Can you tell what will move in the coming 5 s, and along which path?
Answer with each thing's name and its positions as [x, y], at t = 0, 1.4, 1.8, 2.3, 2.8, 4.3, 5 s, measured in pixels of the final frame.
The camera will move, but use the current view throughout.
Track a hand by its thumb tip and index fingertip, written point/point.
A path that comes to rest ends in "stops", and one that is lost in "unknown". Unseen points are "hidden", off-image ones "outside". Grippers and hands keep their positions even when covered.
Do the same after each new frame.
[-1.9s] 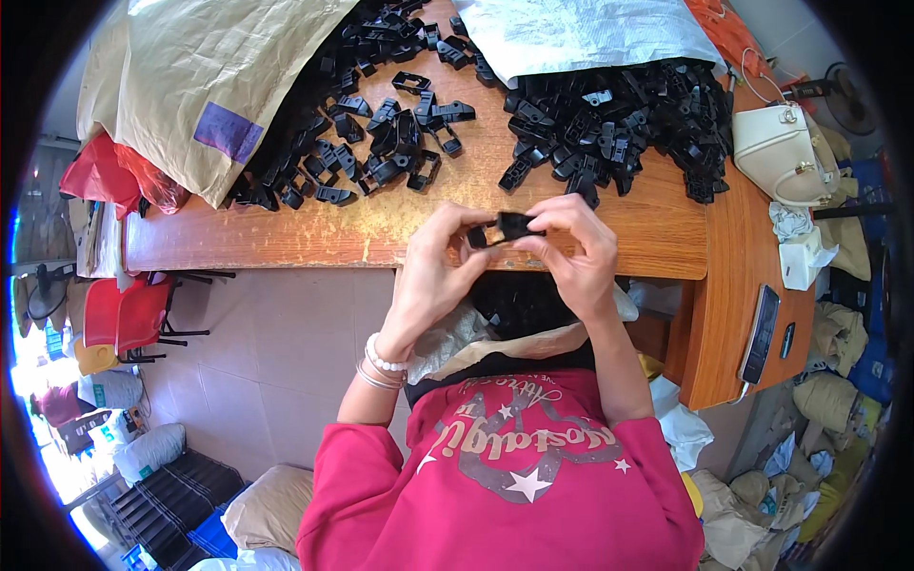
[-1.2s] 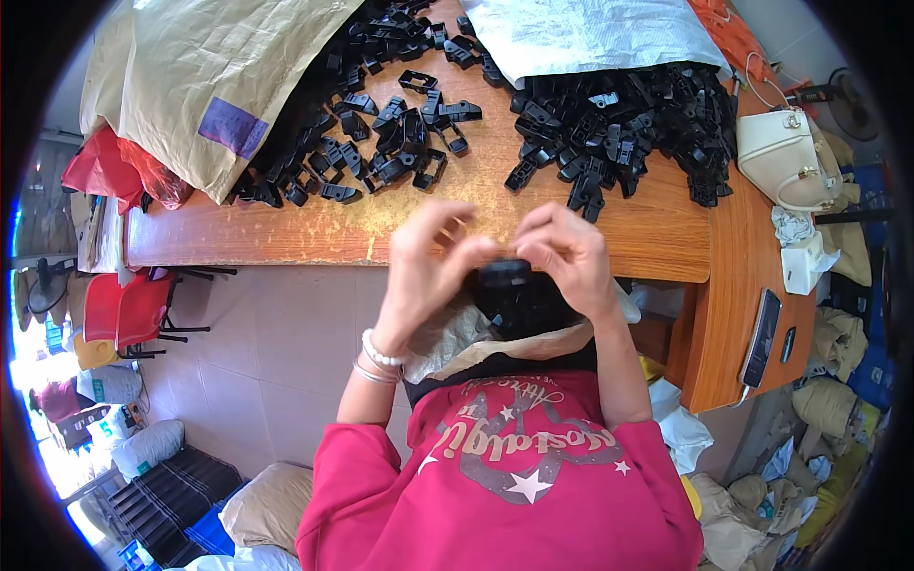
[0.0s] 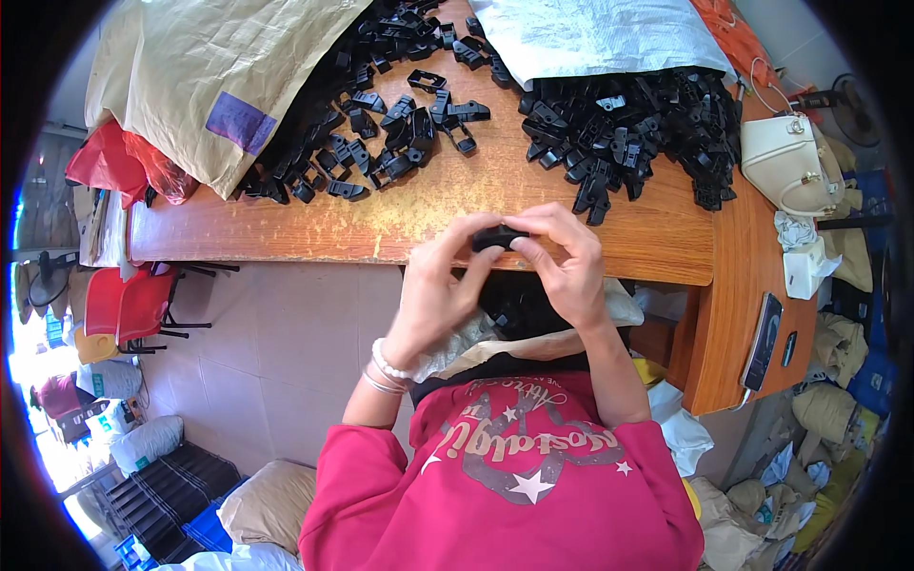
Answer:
black plastic frame: hidden [408, 164] [408, 164] [448, 178] [517, 236] hidden hidden
black plastic insert: hidden [584, 196] [584, 196] [584, 197] [572, 226] hidden hidden
black plastic frame: hidden hidden hidden [401, 169] [401, 169] [512, 232] [522, 245]
black plastic insert: hidden [599, 207] [599, 207] [599, 207] [599, 207] [553, 224] [537, 242]
left hand: [492, 251]/[488, 216] [524, 267]/[527, 232] [503, 246]/[492, 211] [439, 188]/[439, 164] [521, 259]/[522, 225] [516, 255]/[510, 217] [516, 249]/[519, 224]
right hand: [517, 242]/[512, 220] [534, 269]/[532, 258] [542, 271]/[540, 249] [596, 213]/[612, 201] [578, 242]/[577, 213] [552, 244]/[566, 227] [541, 251]/[544, 230]

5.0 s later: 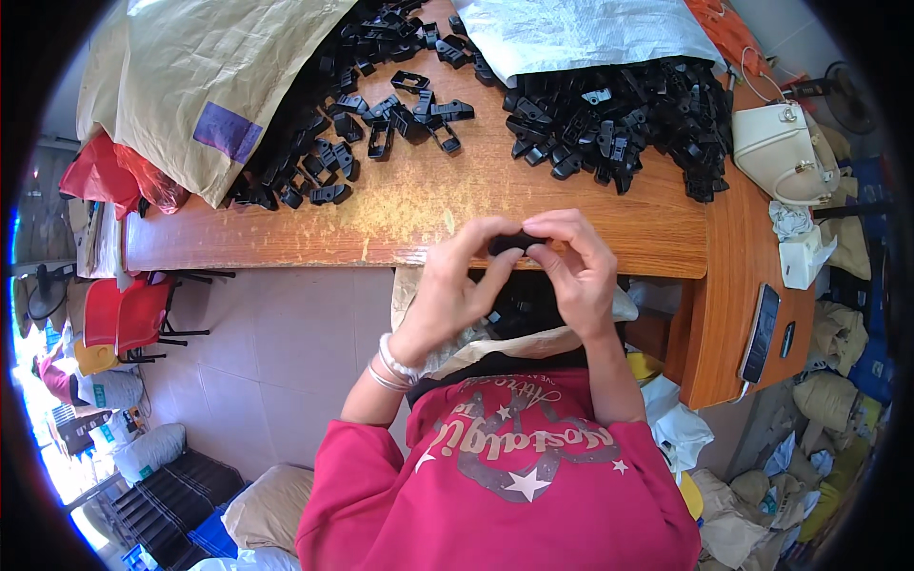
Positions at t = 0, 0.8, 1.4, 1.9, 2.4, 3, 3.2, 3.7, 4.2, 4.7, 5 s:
black plastic frame: hidden [450, 213] [503, 240] [526, 252] hidden hidden hidden hidden hidden hidden hidden
black plastic insert: hidden [547, 184] [533, 246] [537, 247] hidden hidden hidden hidden hidden hidden hidden
black plastic frame: [380, 141] [380, 141] [380, 141] [380, 141] [380, 141] [482, 214] [503, 226] [502, 229] hidden hidden hidden
black plastic insert: hidden hidden [561, 187] [561, 187] [561, 187] [529, 207] [514, 225] [512, 227] hidden hidden hidden
black plastic insert: hidden hidden hidden hidden hidden hidden hidden hidden hidden [533, 176] [554, 196]
left hand: [505, 248]/[507, 223] [463, 226]/[456, 203] [508, 253]/[511, 227] [519, 271]/[534, 231] [458, 202]/[440, 178] [484, 231]/[476, 200] [503, 248]/[500, 219] [501, 246]/[507, 206] [450, 112]/[433, 84] [482, 163]/[468, 145] [483, 178]/[494, 158]
right hand: [530, 249]/[532, 228] [557, 209]/[559, 192] [532, 250]/[538, 233] [534, 264]/[545, 218] [544, 259]/[543, 242] [540, 221]/[545, 202] [524, 237]/[526, 219] [517, 242]/[516, 212] [530, 139]/[529, 117] [547, 190]/[544, 166] [564, 217]/[567, 192]

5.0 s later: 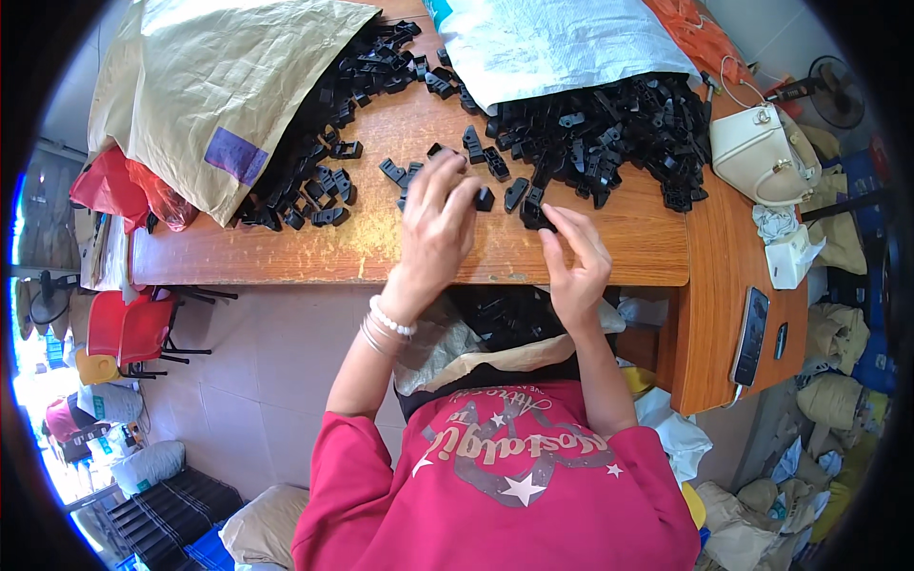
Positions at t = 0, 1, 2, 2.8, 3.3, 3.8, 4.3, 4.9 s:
black plastic frame: [483, 198] [490, 263] hidden hidden hidden hidden hidden hidden
black plastic insert: [534, 214] [502, 256] hidden hidden hidden hidden hidden hidden
black plastic frame: hidden [433, 183] [470, 211] [478, 263] hidden hidden hidden hidden
black plastic insert: hidden [531, 203] [534, 223] [493, 258] hidden hidden hidden hidden
black plastic frame: hidden [408, 216] [408, 216] [408, 216] [414, 212] [461, 238] [474, 254] hidden
black plastic insert: [516, 194] [516, 194] [516, 194] [516, 194] [508, 200] [495, 241] [491, 251] hidden
left hand: [468, 200]/[477, 180] [495, 278]/[499, 237] [474, 226]/[464, 210] [490, 271]/[489, 245] [432, 220]/[414, 227] [478, 252]/[457, 227] [482, 265]/[474, 240] [422, 180]/[398, 183]
right hand: [545, 233]/[546, 209] [510, 272]/[510, 233] [538, 240]/[544, 225] [506, 263]/[500, 236] [528, 205]/[515, 185] [508, 252]/[502, 232] [493, 263]/[494, 236] [536, 196]/[554, 183]

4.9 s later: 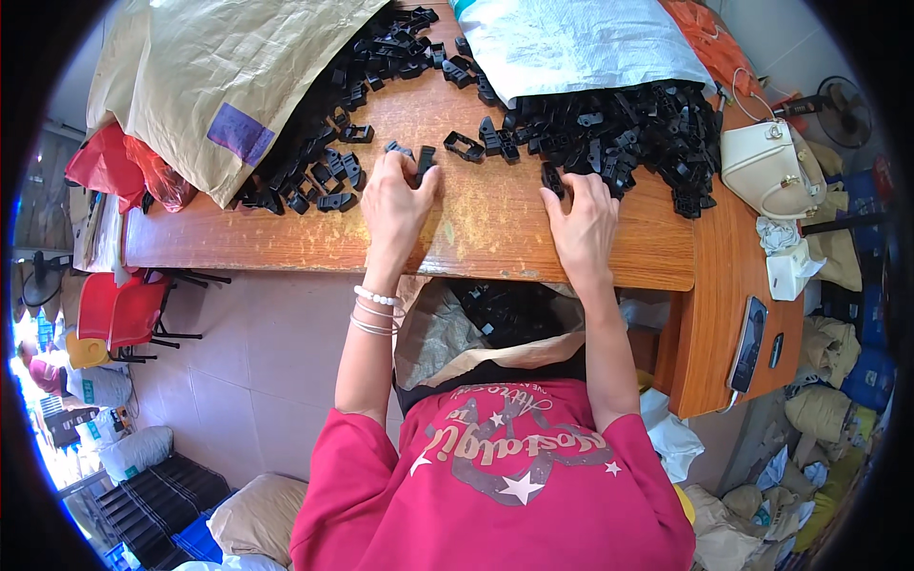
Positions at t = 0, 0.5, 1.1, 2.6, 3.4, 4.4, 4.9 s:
black plastic frame: [424, 163] [451, 193] [484, 252] hidden hidden hidden hidden
black plastic insert: [554, 181] [534, 202] [502, 250] hidden hidden hidden hidden
black plastic frame: [397, 150] [395, 156] [395, 156] [488, 224] [504, 241] hidden hidden
black plastic insert: hidden hidden hidden [565, 210] [518, 239] hidden hidden
black plastic frame: [464, 146] [464, 146] [464, 146] [464, 146] [464, 146] [491, 211] [490, 224]
left hand: [432, 170]/[407, 172] [462, 219]/[451, 218] [486, 271]/[484, 240] [486, 228]/[491, 207] [507, 252]/[512, 222] [506, 227]/[496, 193] [498, 237]/[495, 209]
right hand: [547, 193]/[566, 181] [539, 221]/[543, 198] [521, 259]/[518, 235] [547, 222]/[562, 192] [524, 243]/[521, 219] [522, 216]/[524, 182] [511, 232]/[507, 201]

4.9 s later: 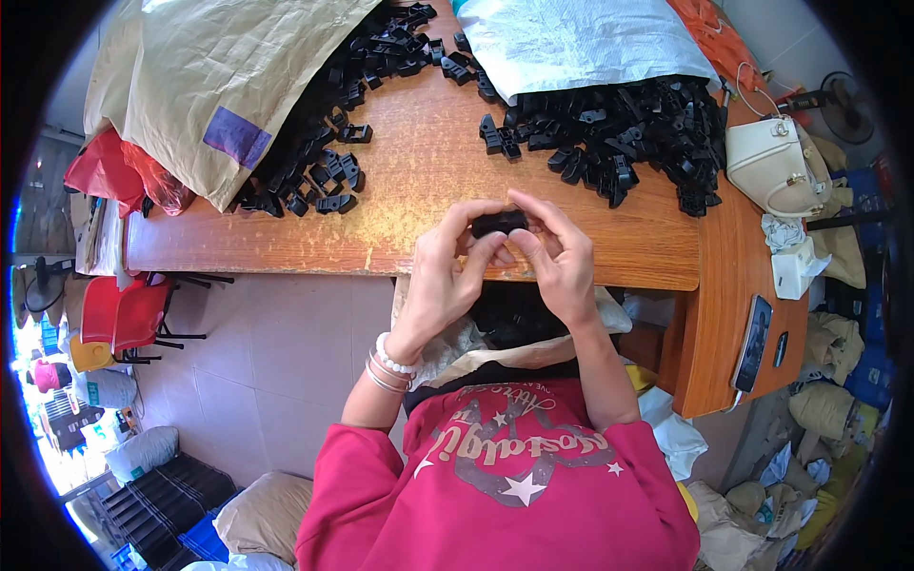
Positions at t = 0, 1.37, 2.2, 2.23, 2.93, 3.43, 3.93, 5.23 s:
black plastic frame: hidden [434, 229] [459, 287] [459, 287] hidden hidden hidden hidden
black plastic insert: hidden [469, 210] [463, 289] [463, 289] hidden hidden hidden hidden
black plastic frame: hidden hidden hidden hidden [390, 138] [449, 201] [483, 219] hidden
black plastic insert: hidden hidden hidden hidden hidden [521, 172] [500, 215] hidden
black plastic insert: hidden [478, 141] [478, 141] [478, 141] [478, 141] [478, 141] [478, 141] [480, 194]
left hand: [501, 239]/[498, 210] [454, 241]/[441, 217] [386, 180]/[361, 171] [375, 171]/[348, 167] [409, 135]/[381, 124] [453, 212]/[441, 190] [491, 235]/[487, 211] [469, 188]/[451, 170]
right hand: [514, 233]/[510, 202] [491, 223]/[487, 206] [496, 203]/[492, 199] [496, 184]/[493, 180] [539, 144]/[536, 118] [532, 172]/[520, 159] [513, 222]/[508, 202] [523, 178]/[521, 166]

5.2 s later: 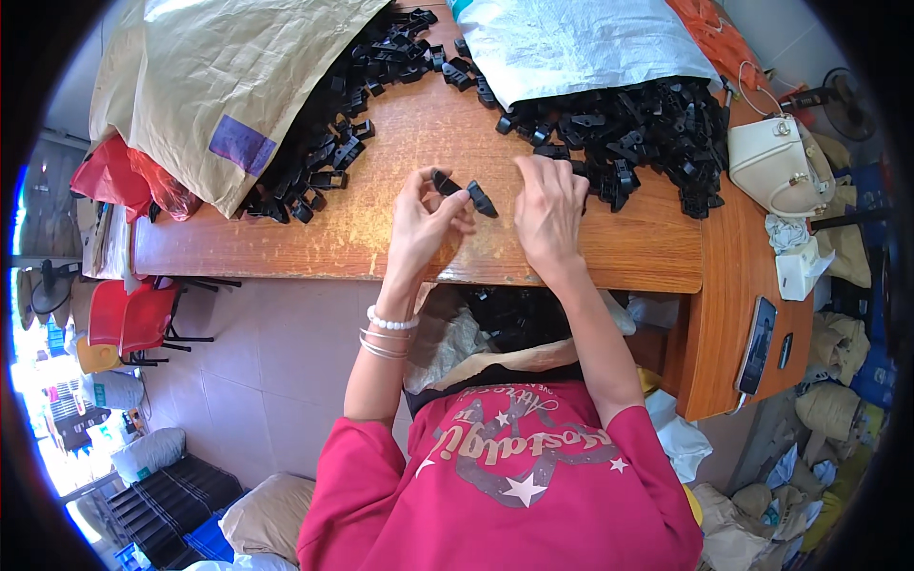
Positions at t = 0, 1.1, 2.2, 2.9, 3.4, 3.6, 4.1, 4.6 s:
black plastic frame: [446, 184] [463, 242] hidden hidden hidden hidden hidden hidden
black plastic insert: [481, 200] [478, 239] hidden hidden hidden hidden hidden hidden
black plastic frame: hidden hidden hidden [348, 179] [492, 243] [506, 255] [506, 264] hidden
black plastic insert: hidden [555, 192] [555, 192] [536, 212] [529, 225] [522, 255] [520, 260] hidden
left hand: [470, 194]/[453, 176] [467, 256]/[468, 226] [395, 166]/[363, 144] [360, 178]/[340, 170] [493, 260]/[485, 231] [506, 274]/[501, 242] [513, 279]/[510, 242] [477, 210]/[460, 212]
right hand: [523, 183]/[521, 171] [483, 243]/[483, 225] [551, 227]/[545, 216] [550, 224]/[555, 212] [541, 237]/[539, 219] [528, 259]/[526, 240] [519, 268]/[522, 245] [569, 207]/[584, 197]

